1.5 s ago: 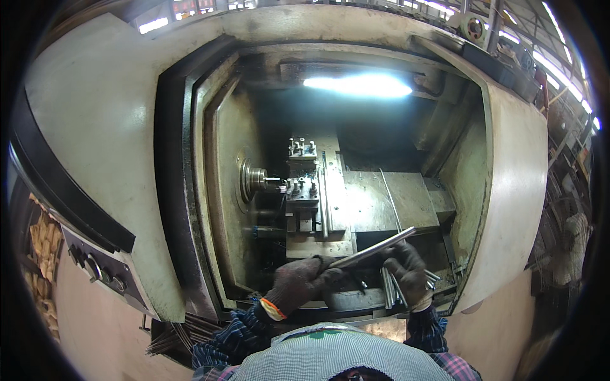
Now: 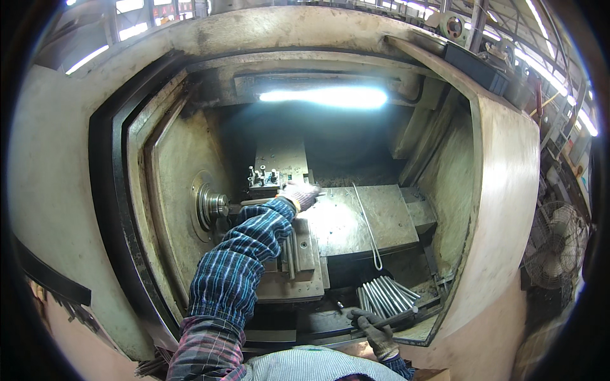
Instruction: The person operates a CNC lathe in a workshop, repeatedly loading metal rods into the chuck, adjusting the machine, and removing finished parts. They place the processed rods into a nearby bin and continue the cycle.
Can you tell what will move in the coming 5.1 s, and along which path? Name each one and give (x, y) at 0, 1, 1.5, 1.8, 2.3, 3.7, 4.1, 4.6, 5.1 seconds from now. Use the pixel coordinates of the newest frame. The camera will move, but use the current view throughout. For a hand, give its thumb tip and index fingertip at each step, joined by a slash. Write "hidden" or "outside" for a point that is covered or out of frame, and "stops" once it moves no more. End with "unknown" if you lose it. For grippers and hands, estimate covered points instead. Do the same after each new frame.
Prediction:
steel rod: (389, 321) (239, 208) (245, 207) (254, 205) (220, 213) (219, 222) (219, 222) (219, 222) hidden
steel rod with machined tip: (276, 199) outside (90, 335) (100, 346) (94, 337) (109, 328) (104, 311) outside hidden
left hand: (307, 198)/(305, 194) (105, 370)/(99, 358) (84, 327)/(76, 316) (85, 333)/(77, 320) (91, 321)/(76, 318) (108, 334)/(84, 317) (105, 325)/(84, 309) (186, 374)/(170, 366) unknown
right hand: (358, 319)/(352, 312) (256, 207)/(264, 205) (266, 207)/(264, 200) (297, 200)/(304, 198) (225, 216)/(234, 199) (228, 273)/(229, 270) (218, 307)/(214, 293) outside/(247, 372) outside

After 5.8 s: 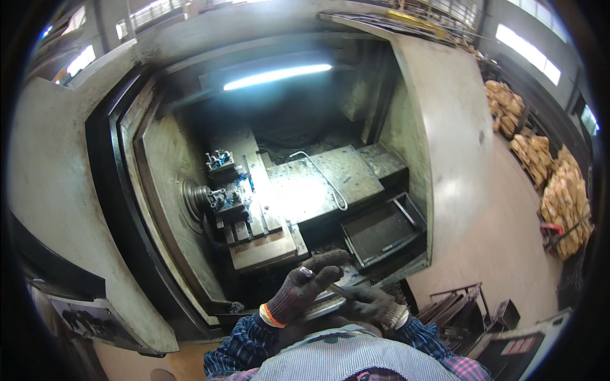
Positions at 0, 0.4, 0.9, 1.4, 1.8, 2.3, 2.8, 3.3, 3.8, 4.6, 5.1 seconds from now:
steel rod with machined tip: (329, 285) (299, 217) (251, 174) (273, 213) (269, 179) (266, 180) (290, 227) (292, 233) (312, 211) (232, 185) (229, 192)
steel rod with machined ends: (217, 193) (217, 193) (217, 193) (217, 193) (217, 193) (217, 193) (225, 192) (232, 190) (236, 135) (111, 377) (115, 363)
left hand: (332, 271)/(339, 255) (288, 255)/(281, 250) (260, 285)/(253, 275) (253, 283)/(252, 272) (253, 281)/(252, 270) (239, 227)/(240, 219) (233, 158)/(225, 155) (219, 195)/(220, 193) (279, 127)/(277, 116) (104, 358)/(99, 353) (99, 340)/(90, 337)
right hand: (345, 305)/(337, 291) (313, 229)/(310, 221) (256, 182)/(260, 183) (292, 215)/(286, 209) (283, 186)/(279, 183) (273, 185)/(277, 184) (306, 248)/(305, 240) (293, 255)/(298, 246) (334, 224)/(331, 208) (250, 179)/(251, 178) (242, 194)/(243, 189)

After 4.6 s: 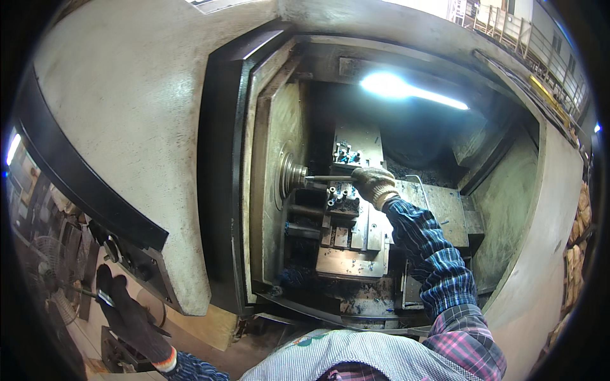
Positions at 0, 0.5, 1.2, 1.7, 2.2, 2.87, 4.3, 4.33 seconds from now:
steel rod with machined tip: (334, 178) (325, 182) (311, 179) (309, 178) (323, 186) hidden hidden hidden
steel rod with machined ends: (109, 300) (123, 291) hidden hidden hidden (438, 378) outside outside
left hand: (115, 288)/(111, 278) (119, 271)/(110, 261) (125, 275)/(119, 261) (149, 285)/(145, 275) (221, 296)/(223, 283) (478, 367)/(496, 351) (490, 310)/(495, 302) (488, 310)/(493, 302)
right hand: (354, 181)/(355, 180) (337, 191)/(339, 185) (307, 198)/(312, 180) (303, 182)/(324, 164) (305, 276)/(309, 248) outside/(443, 375) outside outside

